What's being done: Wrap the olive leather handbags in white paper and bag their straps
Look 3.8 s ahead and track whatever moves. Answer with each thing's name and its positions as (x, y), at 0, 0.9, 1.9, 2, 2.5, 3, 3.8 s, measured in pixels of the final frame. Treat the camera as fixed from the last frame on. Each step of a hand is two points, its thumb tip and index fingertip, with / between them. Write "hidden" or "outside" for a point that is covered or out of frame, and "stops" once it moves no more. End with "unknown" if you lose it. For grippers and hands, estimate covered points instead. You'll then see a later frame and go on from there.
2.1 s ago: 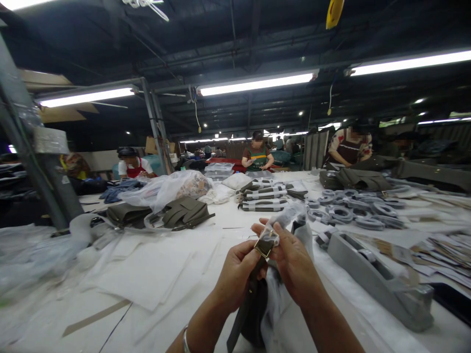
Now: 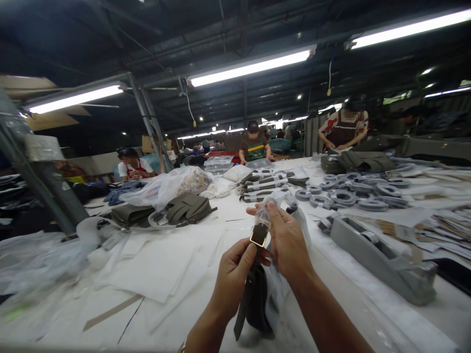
olive leather handbag with plastic-sleeved buckle handle: (266, 273) (271, 276) (275, 272) (277, 272) (284, 263) (288, 262) (295, 260)
left hand: (257, 244)/(267, 250) (258, 245)/(266, 244) (259, 275)/(262, 260) (255, 277)/(258, 264) (263, 211)/(272, 223) (267, 256)/(273, 249) (280, 281)/(279, 273)
right hand: (272, 203)/(255, 206) (255, 218)/(243, 225) (269, 230)/(250, 230) (265, 249)/(255, 233) (260, 273)/(253, 269) (264, 283)/(262, 264) (282, 296)/(286, 271)

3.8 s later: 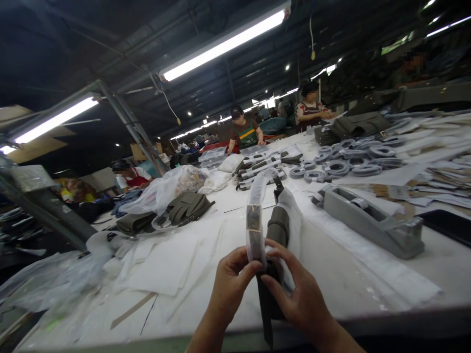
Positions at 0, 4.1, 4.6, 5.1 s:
olive leather handbag with plastic-sleeved buckle handle: (277, 240) (267, 192) (267, 192) (266, 227)
coiled strap in plastic sleeve: hidden (313, 171) (315, 158) (285, 187)
right hand: (267, 274)/(269, 251) (306, 173)/(308, 170) (306, 162)/(309, 160) (287, 190)/(282, 199)

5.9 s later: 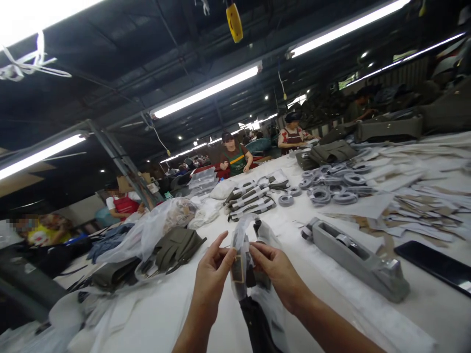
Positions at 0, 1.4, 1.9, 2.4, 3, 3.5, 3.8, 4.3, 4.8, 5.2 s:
olive leather handbag with plastic-sleeved buckle handle: (256, 286) hidden hidden (257, 268) (260, 277) (260, 270) (258, 266) (260, 270) (262, 279) (264, 288)
coiled strap in plastic sleeve: (246, 255) hidden hidden (251, 236) (244, 253) (251, 244) (250, 243) (254, 243) (248, 245) (252, 241)
brown and white paper strip: hidden (369, 223) (370, 227) (365, 221) (260, 248) (273, 263) (260, 252) (243, 238) (250, 249) (248, 248)
right hand: (250, 245)/(241, 243) (381, 230)/(384, 231) (382, 227)/(389, 225) (367, 214)/(365, 218) (267, 250)/(266, 257) (252, 246)/(247, 251) (249, 250)/(243, 250) (246, 244)/(241, 241) (261, 235)/(250, 239) (252, 248)/(248, 238)

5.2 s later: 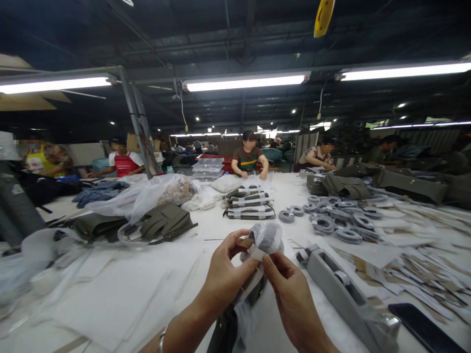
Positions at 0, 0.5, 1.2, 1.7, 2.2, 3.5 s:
olive leather handbag with plastic-sleeved buckle handle: (244, 294) (246, 293) (261, 282) (261, 285) (263, 275) (257, 288)
coiled strap in plastic sleeve: (263, 247) (264, 247) (268, 247) (262, 250) (247, 255) (263, 255)
left hand: (259, 256)/(250, 233) (253, 254)/(255, 246) (251, 268)/(255, 243) (261, 257)/(253, 245) (258, 251)/(244, 241) (262, 259)/(257, 250)
right hand: (264, 255)/(257, 242) (260, 252)/(257, 244) (258, 254)/(257, 255) (265, 258)/(260, 252) (368, 291)/(371, 306) (302, 282)/(293, 282)

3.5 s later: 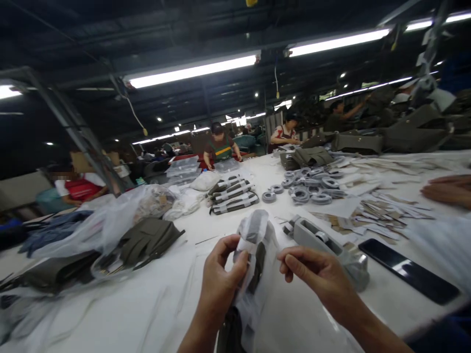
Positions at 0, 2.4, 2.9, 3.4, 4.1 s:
olive leather handbag with plastic-sleeved buckle handle: (249, 279) hidden hidden (244, 262) (244, 262)
coiled strap in plastic sleeve: (249, 245) hidden hidden (242, 253) (242, 253)
right hand: (286, 260)/(279, 262) (346, 224)/(347, 224) (324, 212)/(326, 211) (336, 194)/(332, 197) (311, 303)/(296, 269)

